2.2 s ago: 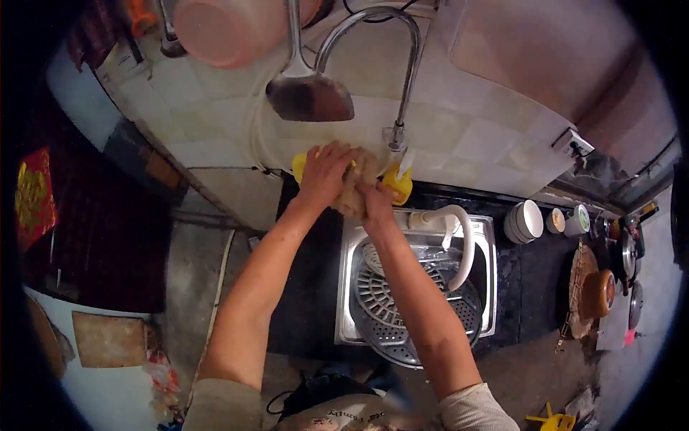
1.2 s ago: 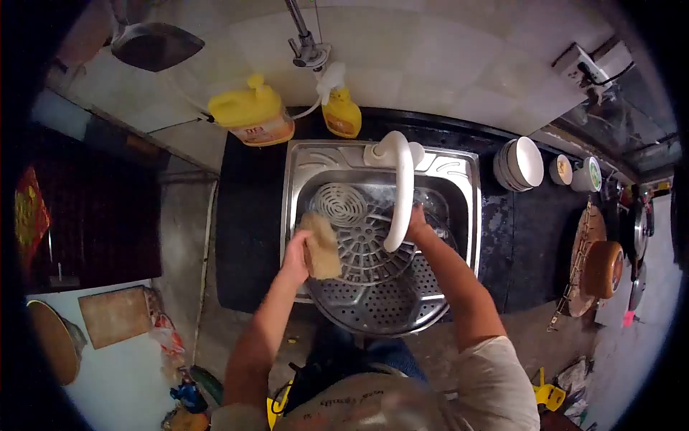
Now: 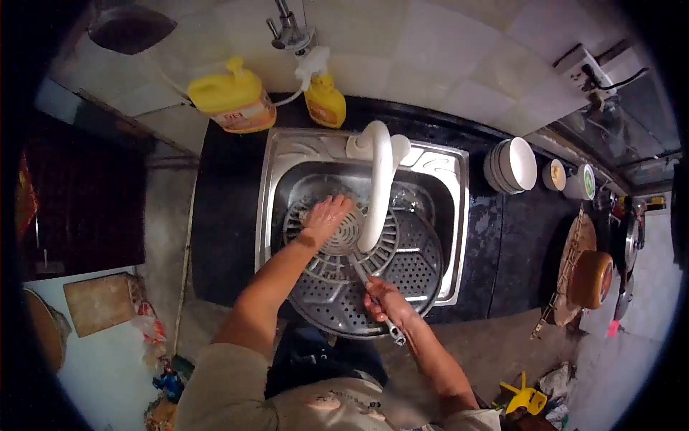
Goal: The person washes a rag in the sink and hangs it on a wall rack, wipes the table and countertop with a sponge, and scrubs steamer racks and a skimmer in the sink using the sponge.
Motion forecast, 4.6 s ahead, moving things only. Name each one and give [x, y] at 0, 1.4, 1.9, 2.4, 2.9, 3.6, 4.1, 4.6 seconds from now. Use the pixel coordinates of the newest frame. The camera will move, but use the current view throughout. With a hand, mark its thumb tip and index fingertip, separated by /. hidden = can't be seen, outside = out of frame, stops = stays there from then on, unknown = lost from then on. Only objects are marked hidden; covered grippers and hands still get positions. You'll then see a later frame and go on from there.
tan dish sponge cloth: [332, 207] [333, 208] [321, 203] [345, 273] [354, 253] [365, 293] [371, 311] [331, 224]
metal slotted skimmer: [340, 228] [333, 236] [334, 224] [348, 204] [352, 212] [388, 210] [388, 203] [346, 235]
left hand: [341, 218]/[344, 206] [342, 215]/[342, 209] [327, 220]/[328, 212] [344, 252]/[337, 250] [361, 247]/[356, 253] [374, 294]/[371, 292] [374, 305]/[372, 309] [339, 238]/[341, 221]
right hand: [370, 284]/[364, 283] [349, 290]/[346, 282] [348, 284]/[346, 278] [355, 295]/[348, 295] [350, 308]/[346, 310] [374, 240]/[370, 249] [383, 230]/[378, 242] [376, 287]/[368, 293]

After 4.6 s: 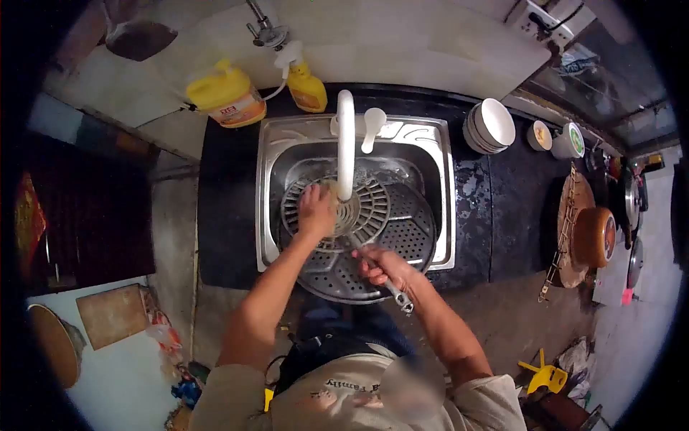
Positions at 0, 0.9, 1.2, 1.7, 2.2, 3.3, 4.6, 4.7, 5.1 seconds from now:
tan dish sponge cloth: [321, 198] [326, 186] [337, 232] [308, 187] [339, 191] [315, 188] [320, 184] [332, 186] [331, 197]
metal slotted skimmer: [338, 212] [332, 213] [326, 203] [336, 211] [330, 203] [338, 200] [335, 190] [329, 206] [336, 216]
left hand: [329, 211]/[330, 195] [330, 201]/[333, 186] [346, 223]/[343, 211] [298, 186]/[298, 180] [344, 200]/[347, 189] [331, 201]/[325, 185] [324, 183]/[313, 172] [344, 198]/[334, 185] [333, 212]/[339, 201]
right hand: [366, 251]/[359, 257] [357, 257]/[352, 263] [354, 250]/[349, 257] [380, 259]/[378, 240] [374, 252]/[369, 230] [381, 253]/[376, 229] [367, 246]/[360, 244] [364, 253]/[357, 252] [366, 256]/[361, 263]

